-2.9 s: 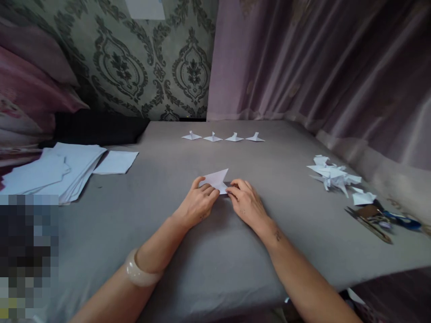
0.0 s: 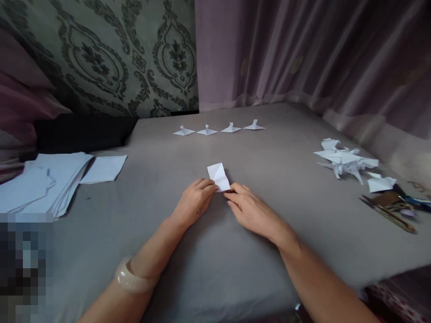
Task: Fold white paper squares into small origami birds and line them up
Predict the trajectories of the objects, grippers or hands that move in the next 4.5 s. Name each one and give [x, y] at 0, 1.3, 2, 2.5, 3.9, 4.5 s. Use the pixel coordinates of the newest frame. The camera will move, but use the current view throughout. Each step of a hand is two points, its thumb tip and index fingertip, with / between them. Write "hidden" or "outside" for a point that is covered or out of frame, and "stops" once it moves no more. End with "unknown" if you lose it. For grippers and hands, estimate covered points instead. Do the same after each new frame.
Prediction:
left hand: [216, 191]/[220, 190] [232, 205]/[234, 191] [212, 193]/[217, 189] [213, 194]/[221, 191] [219, 189]/[217, 189] [220, 189]/[218, 188]
right hand: [231, 200]/[224, 204] [240, 192]/[235, 198] [224, 187]/[223, 185] [228, 187]/[220, 189] [237, 189]/[234, 190] [248, 190]/[239, 191]

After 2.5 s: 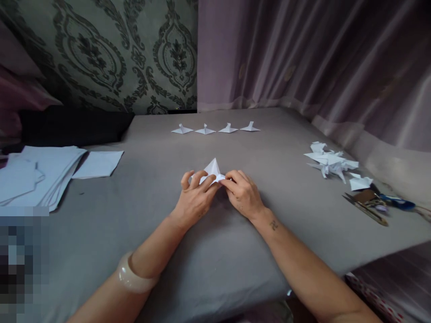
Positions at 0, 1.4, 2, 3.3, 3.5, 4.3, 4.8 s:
left hand: [213, 189]/[220, 187] [218, 186]/[216, 186] [218, 186]/[217, 185] [210, 180]/[207, 173] [215, 185]/[218, 183] [222, 197]/[227, 189] [228, 198]/[233, 187]
right hand: [227, 184]/[219, 185] [234, 186]/[232, 187] [245, 187]/[236, 188] [234, 195]/[219, 191] [235, 196]/[222, 195] [243, 187]/[233, 188] [243, 186]/[234, 188]

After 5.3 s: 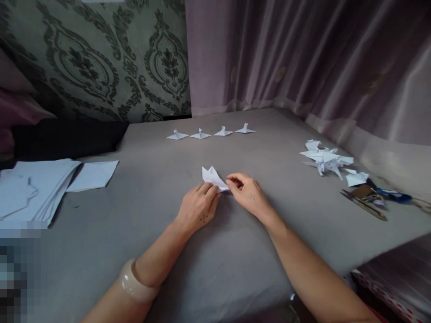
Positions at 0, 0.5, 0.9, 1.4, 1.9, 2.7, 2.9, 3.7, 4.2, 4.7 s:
left hand: [219, 196]/[219, 193] [201, 186]/[201, 170] [205, 190]/[209, 190] [215, 197]/[215, 200] [218, 192]/[215, 198] [218, 191]/[216, 197] [217, 191]/[216, 196] stops
right hand: [230, 182]/[227, 179] [212, 193]/[211, 185] [228, 184]/[219, 184] [228, 194]/[225, 199] [227, 192]/[226, 194] [234, 193]/[228, 195] [230, 194]/[228, 195] [230, 192]/[230, 196] [237, 191]/[235, 194] [230, 195]/[221, 197]

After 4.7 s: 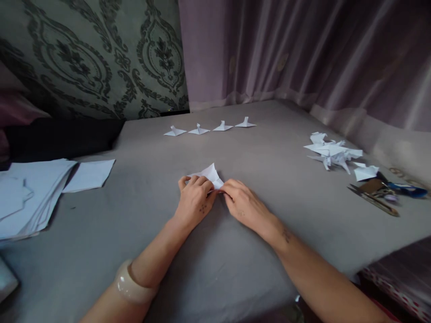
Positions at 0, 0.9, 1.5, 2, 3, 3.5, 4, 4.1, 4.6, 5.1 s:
white origami paper square: [211, 177] [213, 179] [208, 179] [214, 178] [215, 178] [215, 180] [211, 192] stops
left hand: [216, 190]/[212, 193] [210, 190]/[211, 191] [191, 184]/[196, 187] [209, 192]/[216, 189] [213, 199]/[226, 194] [200, 185]/[210, 179] [183, 182]/[186, 178] [184, 184]/[188, 179] [183, 225]/[182, 207] [199, 203]/[207, 193]
right hand: [230, 193]/[221, 195] [229, 198]/[220, 199] [230, 198]/[219, 197] [231, 200]/[218, 199] [244, 188]/[234, 190] [237, 174]/[231, 172] [241, 194]/[234, 186] [242, 208]/[234, 199] [243, 222]/[233, 211] [221, 179]/[220, 179]

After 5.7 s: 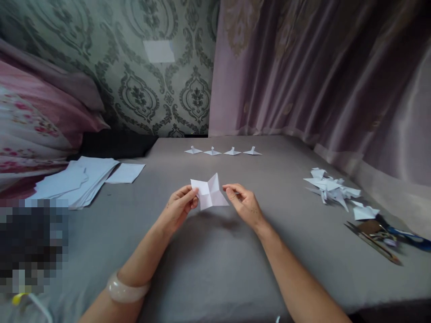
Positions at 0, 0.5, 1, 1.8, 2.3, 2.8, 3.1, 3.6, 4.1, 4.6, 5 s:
white origami paper square: [209, 193] [208, 195] [209, 199] [208, 197] [205, 200] [204, 202] [211, 191] [209, 192] [212, 192] [215, 196] [214, 198]
left hand: [199, 189]/[200, 191] [202, 191]/[203, 195] [205, 193]/[206, 195] [209, 194]/[211, 194] [205, 192]/[207, 191] [203, 191]/[206, 192] [197, 188]/[195, 179] [200, 191]/[198, 179] [208, 196]/[206, 197] [209, 200]/[208, 195] [211, 201]/[211, 198]
right hand: [227, 189]/[221, 189] [219, 195]/[214, 194] [218, 200]/[210, 205] [217, 197]/[215, 195] [217, 198]/[217, 191] [215, 202]/[212, 196] [224, 195]/[223, 191] [224, 196]/[221, 193] [223, 197]/[219, 194] [222, 198]/[220, 194] [219, 200]/[217, 197]

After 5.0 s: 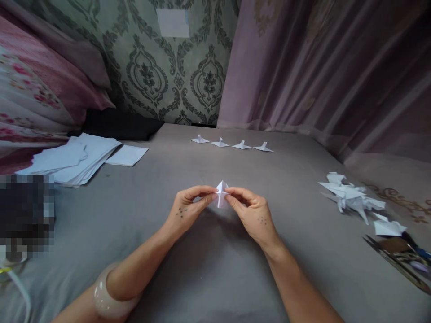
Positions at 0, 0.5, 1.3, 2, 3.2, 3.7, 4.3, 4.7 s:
white origami paper square: [222, 193] [221, 196] [216, 210] [218, 227] [219, 200] [218, 202] stops
left hand: [217, 196]/[217, 193] [217, 198]/[219, 198] [220, 201]/[217, 202] [222, 225]/[217, 224] [220, 197]/[216, 197] stops
right hand: [226, 196]/[224, 192] [226, 197]/[223, 196] [220, 203]/[220, 204] [225, 223]/[223, 222] [220, 193]/[221, 194] [218, 197]/[218, 196] stops

